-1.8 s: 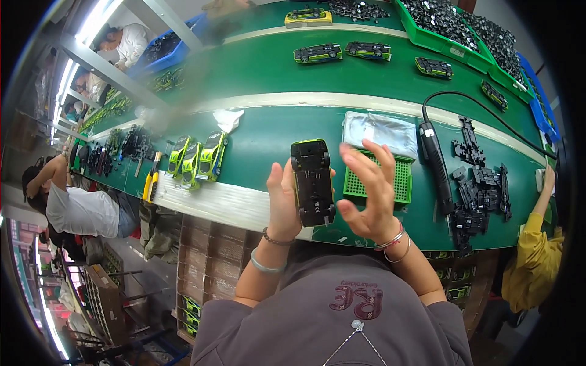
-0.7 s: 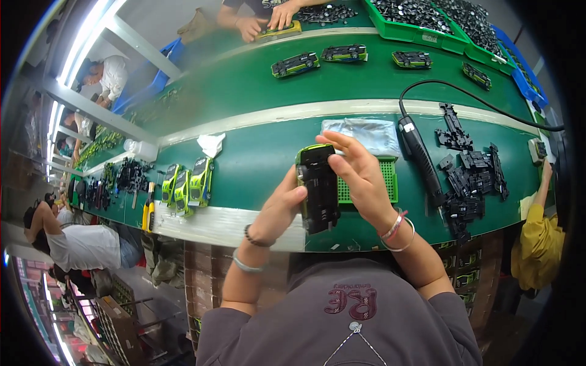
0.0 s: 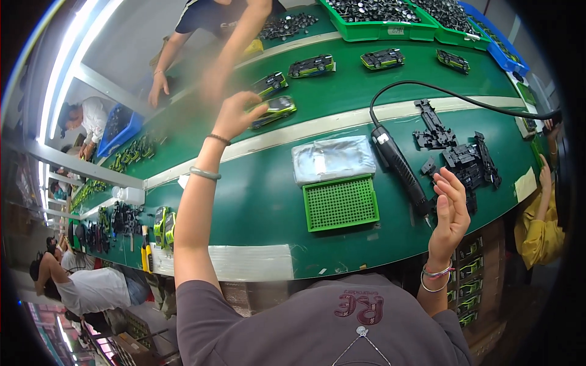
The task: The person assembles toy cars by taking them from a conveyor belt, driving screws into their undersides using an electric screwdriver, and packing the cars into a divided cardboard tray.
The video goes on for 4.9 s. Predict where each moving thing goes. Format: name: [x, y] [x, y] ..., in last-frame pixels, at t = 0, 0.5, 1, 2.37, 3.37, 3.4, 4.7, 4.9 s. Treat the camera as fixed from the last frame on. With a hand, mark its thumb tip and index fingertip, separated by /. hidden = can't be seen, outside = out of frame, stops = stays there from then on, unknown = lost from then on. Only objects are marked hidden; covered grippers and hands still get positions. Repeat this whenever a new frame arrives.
black electric screwdriver: [399, 168] [399, 168] [399, 168] [405, 146] [445, 180] [445, 179] [417, 161] [417, 161]
lime and black toy car: [271, 112] [357, 84] [144, 213] hidden hidden hidden hidden hidden
lime and black toy car: [266, 86] [266, 86] [266, 86] [266, 86] [334, 157] stops
left hand: [264, 110]/[260, 102] [349, 95]/[347, 80] [151, 231]/[138, 223] [197, 181]/[193, 173] [322, 177]/[326, 152] stops
right hand: [445, 195]/[440, 179] [446, 199]/[441, 189] [428, 181]/[417, 170] [407, 172]/[417, 146] [441, 217]/[413, 177] [442, 218]/[413, 179] [428, 201]/[371, 169] [425, 202]/[368, 169]

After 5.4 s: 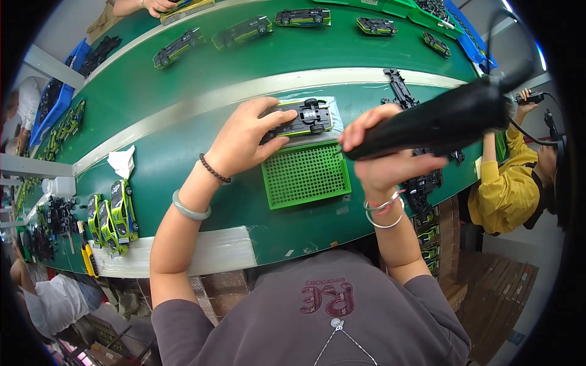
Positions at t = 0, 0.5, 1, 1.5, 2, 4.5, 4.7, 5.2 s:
black electric screwdriver: [426, 121] [412, 64] [430, 74] [459, 131] [461, 124] [404, 115] [401, 113] [392, 103]
left hand: [282, 139]/[295, 113] [283, 139]/[296, 113] [291, 137]/[300, 103] [315, 140]/[312, 132] [315, 140]/[318, 129] unknown
right hand: [450, 170]/[370, 114] [439, 106]/[358, 70] [458, 128]/[368, 72] [474, 205]/[391, 100] [475, 190]/[403, 96] [428, 164]/[350, 123] [421, 159]/[346, 124] [411, 147]/[339, 120]

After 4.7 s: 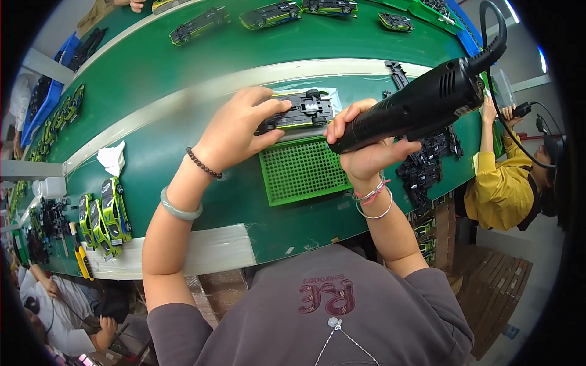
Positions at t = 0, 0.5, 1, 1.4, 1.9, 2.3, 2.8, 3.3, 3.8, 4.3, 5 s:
black electric screwdriver: [407, 108] [399, 97] [313, 13] [274, 25] [268, 21] [456, 69] [421, 124] [417, 123] [423, 109] [418, 102] [422, 127]
lime and black toy car: [294, 111] [290, 111] [289, 112] [290, 113] [287, 112] [228, 77] [225, 52] [318, 45] [84, 275] [176, 321] hidden
left hand: [275, 132]/[287, 104] [272, 135]/[282, 94] [259, 135]/[259, 95] [261, 139]/[259, 100] [260, 138]/[251, 103] [210, 86]/[209, 49] [233, 57]/[232, 41] [309, 54]/[316, 39] [108, 278]/[90, 271] [166, 317]/[167, 325] [291, 31]/[288, 12]
right hand: [428, 156]/[349, 117] [419, 143]/[342, 112] [362, 65]/[252, 59] [302, 62]/[240, 76] [293, 41]/[237, 80] [482, 130]/[389, 58] [433, 162]/[382, 124] [423, 154]/[376, 121] [432, 130]/[391, 99] [432, 120]/[389, 94] [434, 164]/[387, 123]

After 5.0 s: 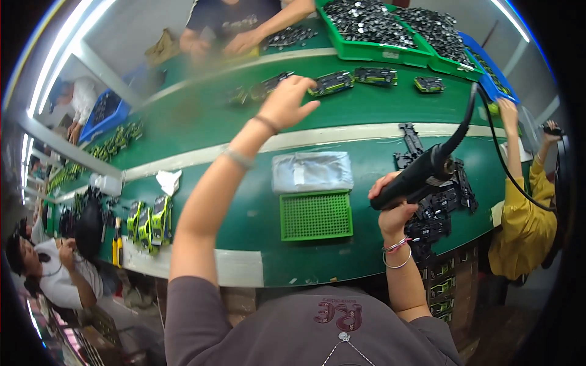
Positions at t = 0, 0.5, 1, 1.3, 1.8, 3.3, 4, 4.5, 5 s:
black electric screwdriver: [411, 180] [412, 173] [435, 182] [408, 178] [393, 178] [402, 118] [365, 110] [393, 125] [387, 167]
lime and black toy car: [331, 84] [328, 108] [310, 169] [309, 170] hidden [309, 170] stops
left hand: [311, 103]/[308, 87] [317, 124]/[318, 106] [298, 184]/[305, 163] [300, 186]/[308, 164] unknown
right hand: [417, 212]/[385, 180] [416, 206]/[379, 179] [444, 226]/[396, 175] [428, 222]/[364, 182] [407, 217]/[350, 184] [430, 168]/[358, 128] [377, 136]/[335, 130] [411, 158]/[345, 137] [401, 208]/[343, 176]

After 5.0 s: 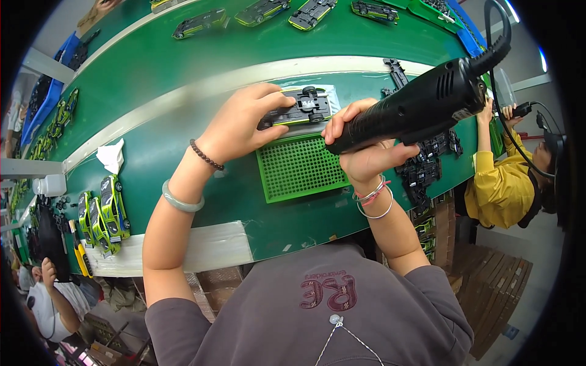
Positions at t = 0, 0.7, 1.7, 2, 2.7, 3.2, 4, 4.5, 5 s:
black electric screwdriver: [407, 108] [396, 103] [257, 26] [260, 24] [415, 121] [416, 123] [419, 103] [415, 115] [418, 126]
lime and black toy car: [293, 108] [286, 107] [286, 110] [288, 109] [165, 69] [286, 36] [145, 317] hidden hidden
lime and black toy car: [264, 9] [264, 9] [264, 9] [264, 9] [264, 9] [264, 9] [264, 9] [264, 9] [303, 3]
left hand: [279, 129]/[291, 102] [259, 129]/[262, 84] [252, 137]/[245, 104] [251, 137]/[241, 106] [173, 73]/[171, 55] [279, 50]/[279, 33] [137, 310]/[136, 317] [84, 287]/[86, 289] [303, 15]/outside
right hand: [427, 159]/[345, 115] [417, 153]/[335, 115] [278, 52]/[226, 76] [276, 54]/[230, 79] [424, 155]/[377, 122] [431, 155]/[381, 122] [435, 125]/[387, 97] [432, 145]/[384, 111] [425, 162]/[380, 124]

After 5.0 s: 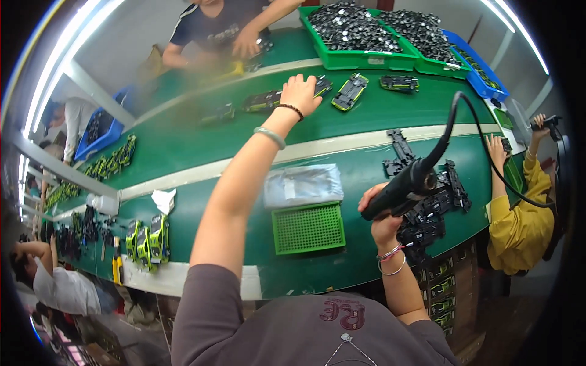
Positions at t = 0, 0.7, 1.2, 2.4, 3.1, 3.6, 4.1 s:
black electric screwdriver: [399, 190] [399, 182] [401, 183] [396, 202] [383, 198] [383, 132] [358, 125]
lime and black toy car: [314, 90] [296, 177] [299, 180] [310, 179] stops
left hand: [317, 99]/[310, 84] [291, 191]/[297, 169] [309, 199]/[321, 180] [301, 197]/[312, 179] [300, 196]/[312, 178] unknown
right hand: [400, 221]/[371, 192] [398, 213]/[366, 194] [397, 216]/[366, 192] [410, 250]/[347, 205] [382, 244]/[337, 203] [405, 175]/[341, 141] [372, 149]/[330, 143]

